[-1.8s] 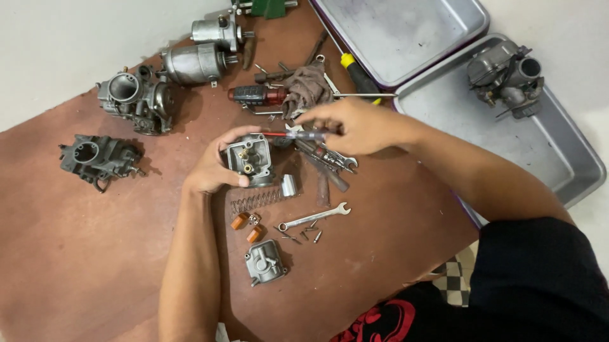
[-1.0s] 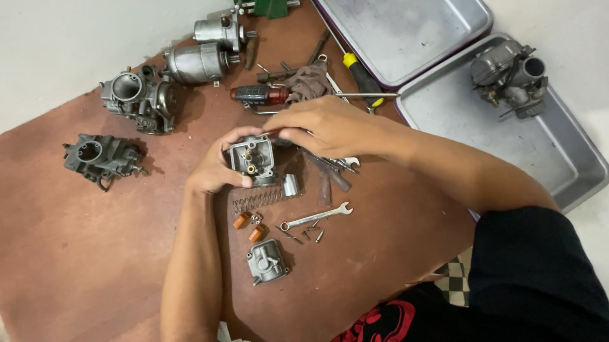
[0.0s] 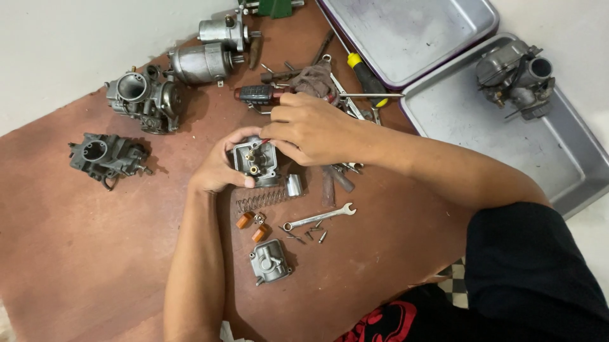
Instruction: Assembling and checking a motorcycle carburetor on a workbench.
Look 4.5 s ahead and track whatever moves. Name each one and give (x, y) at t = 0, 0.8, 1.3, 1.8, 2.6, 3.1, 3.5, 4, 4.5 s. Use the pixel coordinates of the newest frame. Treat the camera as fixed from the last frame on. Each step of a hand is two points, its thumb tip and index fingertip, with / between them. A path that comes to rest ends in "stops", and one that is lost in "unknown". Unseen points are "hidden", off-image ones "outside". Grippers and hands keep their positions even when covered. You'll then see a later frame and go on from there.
small screwdriver with clear and red handle: (265, 142) (268, 146) (268, 146) (270, 147) (267, 148) (270, 147) (284, 143) (299, 139) (313, 135)
right hand: (272, 140)/(270, 134) (272, 141)/(274, 139) (272, 141)/(275, 138) (272, 139)/(277, 139) (273, 140)/(272, 138) (279, 136)/(275, 138) (286, 144)/(271, 139) (287, 149)/(271, 137) (322, 125)/(301, 111)

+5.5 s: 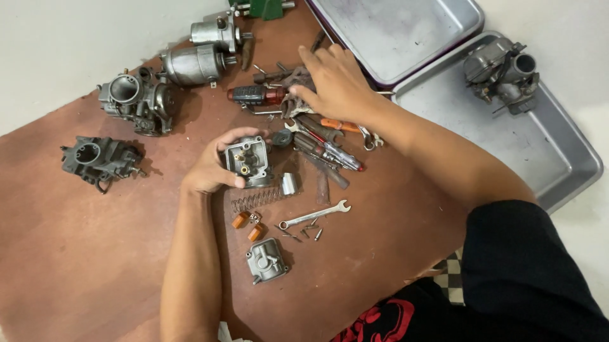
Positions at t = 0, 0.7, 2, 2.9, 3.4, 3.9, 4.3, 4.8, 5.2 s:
open carburetor body with brass jets: (248, 161) (248, 161) (257, 160) (259, 155) (259, 155) stops
dirty brown rag: (299, 89) (293, 98) hidden hidden (291, 157) (291, 168) (242, 131) (284, 151) (251, 127)
left hand: (243, 183)/(258, 130) (243, 184)/(257, 130) (258, 186)/(261, 131) (263, 185)/(269, 120) (258, 176)/(250, 96) (236, 150)/(258, 124) (241, 147)/(255, 124) (247, 154)/(262, 129) (245, 151)/(256, 129)
right hand: (294, 86)/(303, 48) (294, 102)/(289, 100) (273, 144)/(275, 147) (275, 138)/(271, 136) (283, 135)/(280, 130) (287, 154)/(284, 149) (256, 136)/(253, 134) (279, 122)/(276, 123) (274, 133)/(268, 137)

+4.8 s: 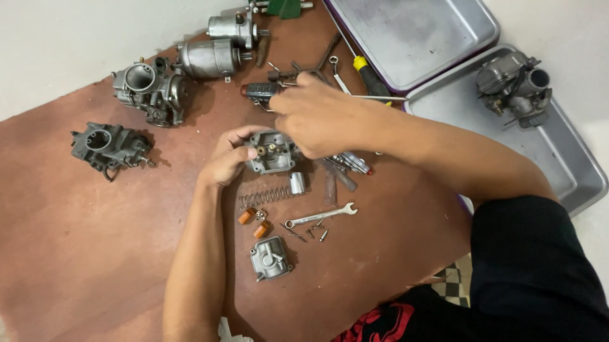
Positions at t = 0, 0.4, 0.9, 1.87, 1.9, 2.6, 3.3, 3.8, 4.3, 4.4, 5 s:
dirty brown rag: (303, 154) (273, 127) (331, 136) (327, 104) stops
orange carburetor float: (255, 222) (255, 222) (255, 222) (255, 222) (255, 222) (255, 222) (255, 222) (255, 222) (253, 234) (253, 237) (253, 160)
left hand: (259, 155)/(274, 130) (255, 151)/(267, 130) (257, 154)/(270, 129) (257, 151)/(267, 126) (257, 151)/(266, 126) (220, 131)/(265, 115) (218, 128)/(263, 106) (222, 128)/(264, 109) (222, 126)/(264, 108) (222, 127)/(263, 107) (224, 124)/(251, 107)
right hand: (295, 125)/(291, 126) (289, 136)/(282, 139) (326, 94)/(315, 98) (280, 174)/(272, 124) (281, 174)/(272, 125) (279, 174)/(269, 125) (282, 162)/(257, 122) (273, 226)/(247, 214) (263, 234)/(244, 226) (261, 240)/(236, 230) (276, 165)/(237, 133)

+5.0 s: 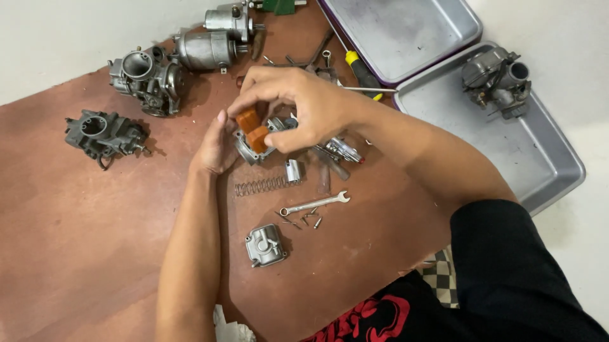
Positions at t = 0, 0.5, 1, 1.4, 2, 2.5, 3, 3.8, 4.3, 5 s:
open carburetor body with brass jets: (260, 143) (262, 142) (262, 144) (260, 145) (260, 144) (260, 143) (260, 140) (256, 136) (250, 128) (246, 123)
orange carburetor float: (253, 129) (256, 115) (260, 121) (261, 130) (262, 131) (262, 135) (261, 135) (254, 131) (248, 123) (245, 117)
left hand: (220, 114)/(245, 101) (228, 115)/(255, 101) (226, 117)/(252, 102) (223, 117)/(253, 102) (223, 118)/(257, 104) (227, 119)/(263, 102) (222, 115)/(262, 103) (233, 134)/(250, 93) (208, 109)/(248, 92) (217, 110)/(243, 94)
right hand: (272, 143)/(236, 112) (270, 117)/(245, 103) (278, 129)/(254, 105) (278, 140)/(258, 116) (278, 146)/(259, 119) (277, 150)/(260, 120) (282, 145)/(249, 104) (278, 114)/(258, 102) (268, 107)/(255, 98) (296, 210)/(294, 205)

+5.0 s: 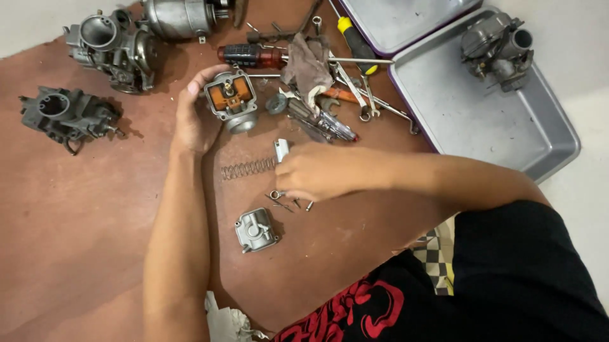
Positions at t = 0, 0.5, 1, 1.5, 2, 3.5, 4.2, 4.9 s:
thin metal float pin: hidden hidden hidden hidden (246, 73) (246, 105) stops
left hand: (197, 85)/(226, 66) (195, 85)/(227, 67) (196, 87)/(227, 68) (202, 97)/(222, 65) (233, 112)/(226, 66) (232, 107)/(213, 57) (236, 109)/(197, 45) (230, 107)/(194, 48)
right hand: (289, 193)/(286, 187) (287, 197)/(279, 194) (288, 208)/(283, 205) (270, 171)/(250, 170) (254, 74)/(244, 61) (254, 108)/(252, 99) stops

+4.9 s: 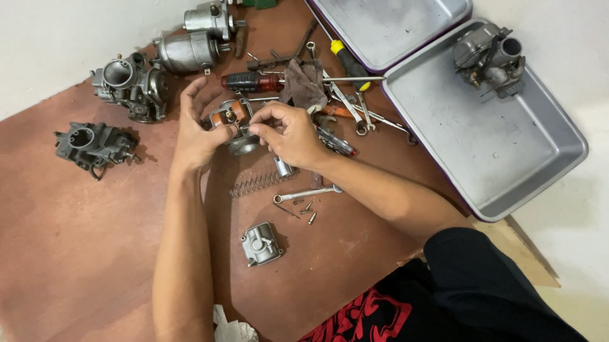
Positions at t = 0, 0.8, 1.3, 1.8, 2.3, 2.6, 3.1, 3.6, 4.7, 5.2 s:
orange carburetor float: (228, 117) (228, 113) (228, 111) (228, 112) (224, 107) (224, 102) (229, 103) (225, 105) (224, 101) (223, 99)
left hand: (232, 128)/(200, 79) (235, 131)/(211, 86) (229, 123)/(212, 90) (237, 130)/(216, 89) (235, 124)/(216, 93) (237, 110)/(217, 93) (215, 99)/(217, 94) (240, 120)/(220, 97) (195, 91)/(216, 92) (232, 108)/(220, 95)
right hand: (253, 126)/(249, 120) (250, 125)/(247, 119) (250, 121)/(244, 117) (249, 122)/(244, 117) (253, 116)/(249, 105) (235, 132)/(248, 95) (234, 130)/(248, 97) (237, 132)/(248, 97) (237, 126)/(243, 98) (236, 129)/(240, 101)

